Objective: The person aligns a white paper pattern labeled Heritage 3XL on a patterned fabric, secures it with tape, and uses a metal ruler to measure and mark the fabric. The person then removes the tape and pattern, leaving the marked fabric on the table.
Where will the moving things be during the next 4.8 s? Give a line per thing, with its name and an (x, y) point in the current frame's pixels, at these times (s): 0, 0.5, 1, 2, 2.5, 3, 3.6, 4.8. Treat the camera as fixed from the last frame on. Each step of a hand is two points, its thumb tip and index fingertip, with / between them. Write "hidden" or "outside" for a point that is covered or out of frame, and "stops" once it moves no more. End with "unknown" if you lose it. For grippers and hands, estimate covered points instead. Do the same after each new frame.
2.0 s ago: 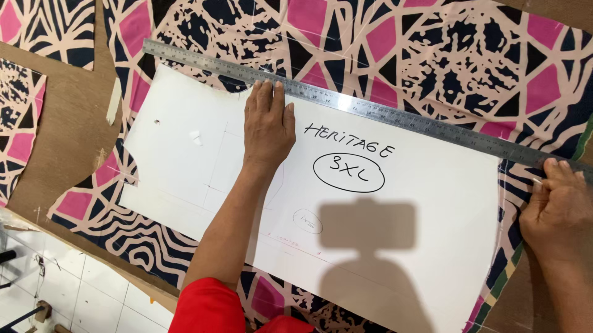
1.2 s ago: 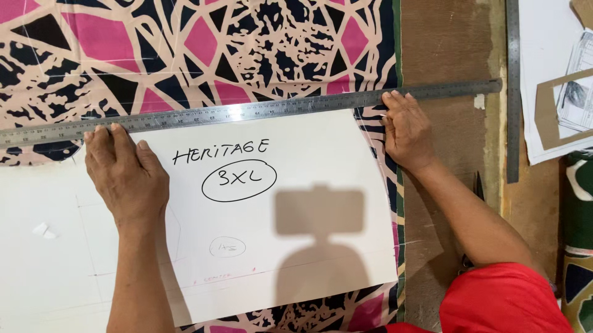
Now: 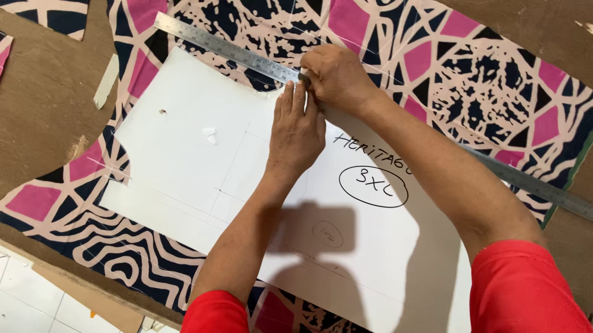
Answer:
long metal ruler: (283, 73) (283, 73) (283, 73) (283, 73) (283, 73) (283, 73) (438, 151) (424, 206)
left hand: (320, 113)/(309, 89) (320, 113)/(311, 90) (327, 113)/(318, 87) (442, 168)/(446, 148) (450, 165)/(453, 143) (448, 170)/(450, 150) (439, 159)/(453, 149) (379, 275)/(391, 260)
right hand: (305, 69)/(308, 71) (317, 84)/(321, 83) (443, 141)/(438, 136) (435, 129)/(439, 131) (534, 182)/(528, 180) outside/(591, 225) outside outside

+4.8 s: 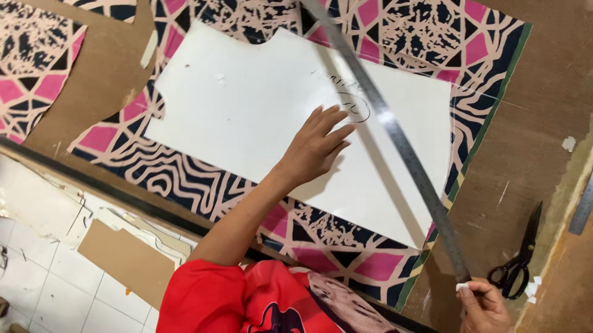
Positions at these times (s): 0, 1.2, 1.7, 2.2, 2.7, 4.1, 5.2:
long metal ruler: (385, 118) (407, 51) stops
small white tailor's chalk: (461, 287) hidden (200, 26) hidden hidden (258, 43) (269, 39)
left hand: (346, 145)/(354, 127) (218, 55)/(209, 38) (205, 45)/(202, 31) (209, 48)/(208, 36) (210, 53)/(210, 40) (238, 59)/(242, 47) (243, 61)/(246, 43)
right hand: (467, 287)/(469, 288) (398, 167)/(401, 168) (204, 25)/(200, 22) (203, 25)/(205, 27) (246, 35)/(243, 36) (263, 42)/(259, 43) (271, 35)/(270, 35)

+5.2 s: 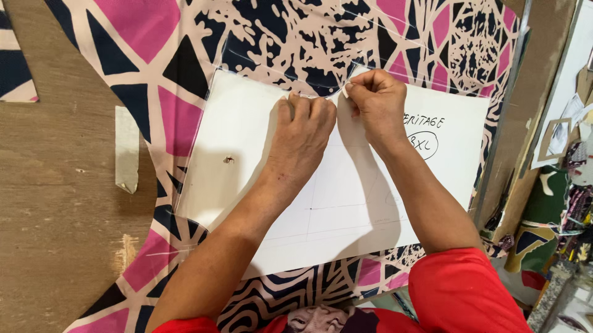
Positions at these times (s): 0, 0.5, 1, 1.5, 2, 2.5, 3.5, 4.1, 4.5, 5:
white paper pattern labeled Heritage 3XL: (345, 171) (345, 171) (345, 171) (345, 171) (339, 173) (343, 188) (339, 172) (344, 179) (349, 182) (348, 186)
small white tailor's chalk: (347, 90) (352, 73) (375, 87) (410, 215) (454, 222) hidden hidden hidden hidden hidden
left hand: (309, 124)/(319, 102) (305, 122)/(315, 105) (304, 129)/(315, 108) (257, 215)/(278, 192) (256, 290)/(245, 281) (253, 300)/(245, 291) (251, 285)/(239, 275) (249, 285)/(239, 272) stops
right hand: (347, 82)/(350, 86) (355, 64)/(356, 69) (377, 83)/(379, 82) (409, 213)/(415, 209) (456, 223)/(459, 219) (450, 228)/(460, 224) (441, 224)/(450, 218) (446, 225)/(452, 219) stops

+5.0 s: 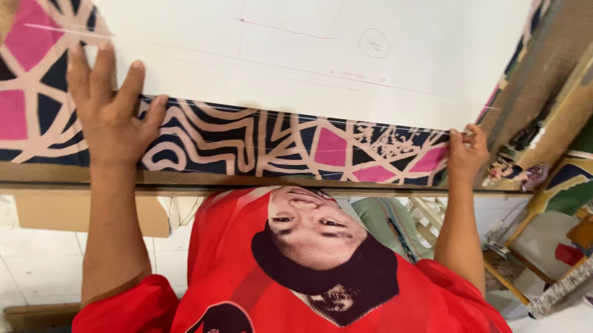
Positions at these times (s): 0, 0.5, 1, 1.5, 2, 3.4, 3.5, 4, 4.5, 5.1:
white paper pattern labeled Heritage 3XL: (310, 23) outside outside outside outside outside outside outside outside outside
small white tailor's chalk: hidden hidden (284, 37) (258, 37) (239, 22) (226, 26) (224, 25) (223, 24) (309, 49) hidden
left hand: (159, 101)/(142, 68) (159, 101)/(134, 72) (159, 102)/(130, 68) (162, 106)/(136, 68) (164, 104)/(143, 76) (159, 108)/(133, 76) (157, 108)/(131, 76) (155, 107)/(129, 76) (134, 96)/(101, 66) (128, 66)/(106, 43)
right hand: (452, 130)/(464, 125) (461, 121)/(474, 113) (281, 40)/(285, 30) (254, 41)/(250, 31) (241, 25)/(239, 25) (231, 29)/(230, 34) (229, 27)/(227, 30) (229, 30)/(225, 33) (316, 50)/(316, 39) (382, 137)/(392, 127)

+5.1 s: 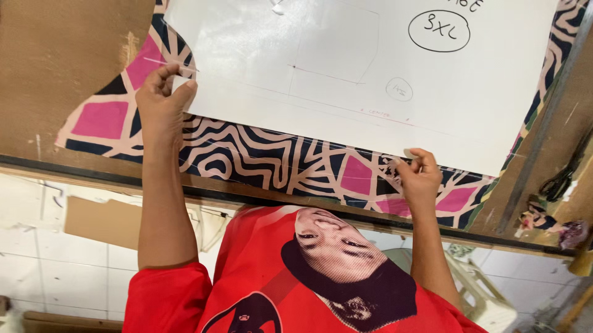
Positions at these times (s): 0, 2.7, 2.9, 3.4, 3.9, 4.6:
small white tailor's chalk: hidden (361, 143) (360, 146) (361, 169) (366, 189) (412, 224)
left hand: (193, 83)/(182, 67) outside (234, 53)/(225, 23) (265, 140)/(250, 110) (259, 152)/(246, 123) (256, 172)/(247, 148)
right hand: (398, 161)/(408, 152) (360, 144)/(363, 140) (359, 149)/(362, 148) (359, 172)/(363, 172) (365, 190)/(368, 191) (410, 224)/(412, 222)

